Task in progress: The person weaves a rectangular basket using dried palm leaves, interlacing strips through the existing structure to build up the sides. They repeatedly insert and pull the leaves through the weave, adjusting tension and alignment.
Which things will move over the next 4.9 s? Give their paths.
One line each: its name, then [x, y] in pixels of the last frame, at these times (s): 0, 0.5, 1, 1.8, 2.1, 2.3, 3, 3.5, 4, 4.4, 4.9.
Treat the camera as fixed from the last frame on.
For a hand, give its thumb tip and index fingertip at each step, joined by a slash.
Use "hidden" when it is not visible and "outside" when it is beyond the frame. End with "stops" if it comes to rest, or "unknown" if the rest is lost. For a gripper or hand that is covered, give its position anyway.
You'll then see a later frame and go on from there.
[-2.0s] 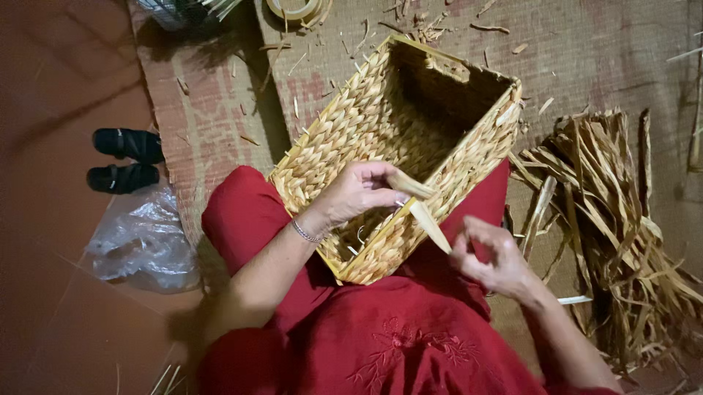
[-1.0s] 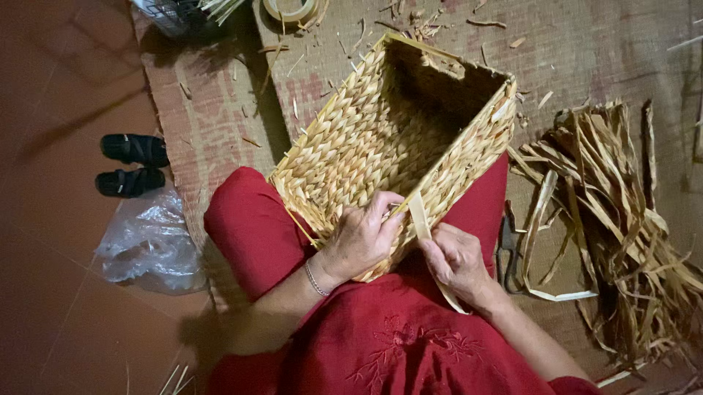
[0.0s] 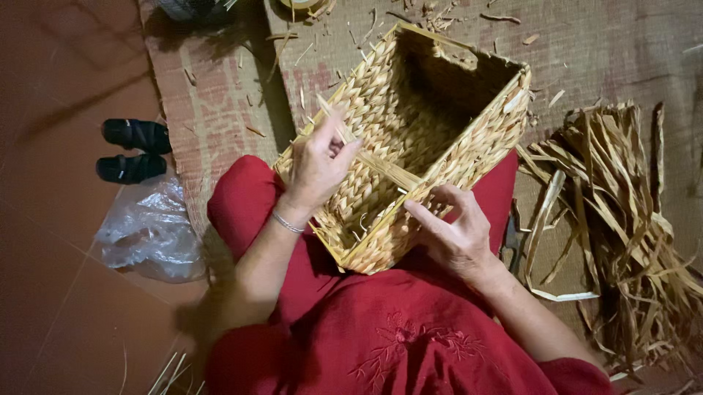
woven rectangular basket: [403, 145] [404, 143] [404, 143] [404, 145] [404, 147] [404, 148] [403, 151] [404, 146] [403, 149] [410, 152] [420, 164]
dried palm leaf strip: [366, 156] [380, 164] [385, 177] [392, 183] [395, 182] [392, 184] [420, 240] [425, 263] [422, 266] [348, 190] [304, 156]
left hand: [358, 140]/[344, 103] [363, 166]/[374, 162] [399, 201]/[399, 183] [407, 199]/[408, 178] [405, 199]/[414, 178] [388, 195]/[411, 170] [398, 209]/[402, 195] [399, 220]/[397, 212] [396, 227]/[399, 201] [392, 197]/[400, 190] [363, 171]/[369, 165]
right hand: [421, 219]/[409, 203] [421, 212]/[410, 201] [427, 219]/[411, 202] [408, 208]/[417, 203] [411, 207]/[417, 204] [414, 209]/[422, 212] [442, 267]/[440, 241] [416, 248]/[442, 259] [416, 264]/[427, 271] [516, 160]/[541, 137] [431, 204]/[442, 175]

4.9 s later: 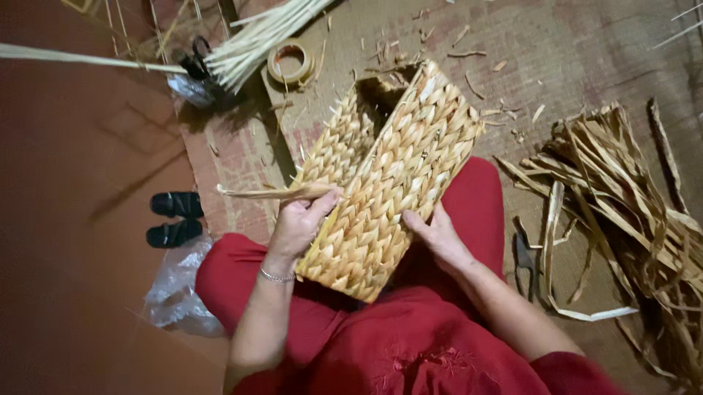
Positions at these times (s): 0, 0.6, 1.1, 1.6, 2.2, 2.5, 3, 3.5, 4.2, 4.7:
woven rectangular basket: [387, 178] [424, 131] [426, 125] [428, 119] [417, 116] [416, 116] [416, 115] [415, 117] [414, 121] [411, 126]
dried palm leaf strip: [277, 193] [341, 141] [357, 130] [366, 138] [377, 149] [378, 147] [386, 144] [389, 149] [418, 198] [429, 206]
left hand: [333, 195]/[338, 189] [364, 147]/[375, 151] [347, 117]/[303, 90] [342, 136]/[345, 127] [380, 162]/[377, 142] [387, 168]/[385, 147] [396, 166]/[398, 142] [397, 167]/[400, 154] [412, 190]/[408, 153] [403, 189]/[401, 166]
right hand: [406, 213]/[415, 183] [451, 165]/[453, 150] [461, 160]/[460, 150] [435, 165]/[446, 154] [408, 171]/[428, 156] [408, 169]/[429, 157] [408, 171]/[417, 165] [410, 172]/[419, 170] [430, 235]/[432, 222] [463, 248]/[467, 244]

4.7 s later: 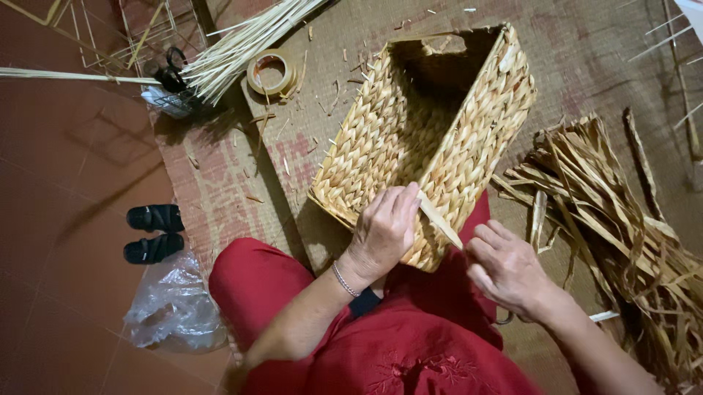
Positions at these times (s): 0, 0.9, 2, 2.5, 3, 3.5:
dried palm leaf strip: [440, 221] [382, 167] [396, 178] [400, 179] [403, 177] [413, 195]
left hand: [416, 204]/[415, 181] [387, 170]/[398, 169] [385, 191]/[387, 174] [403, 197]/[400, 181] [403, 191]/[411, 168] [405, 196]/[410, 182]
right hand: [476, 263]/[479, 259] [427, 189]/[425, 174] [424, 208]/[412, 197] [425, 205]/[416, 195] [411, 201]/[421, 194] [434, 219]/[442, 223]

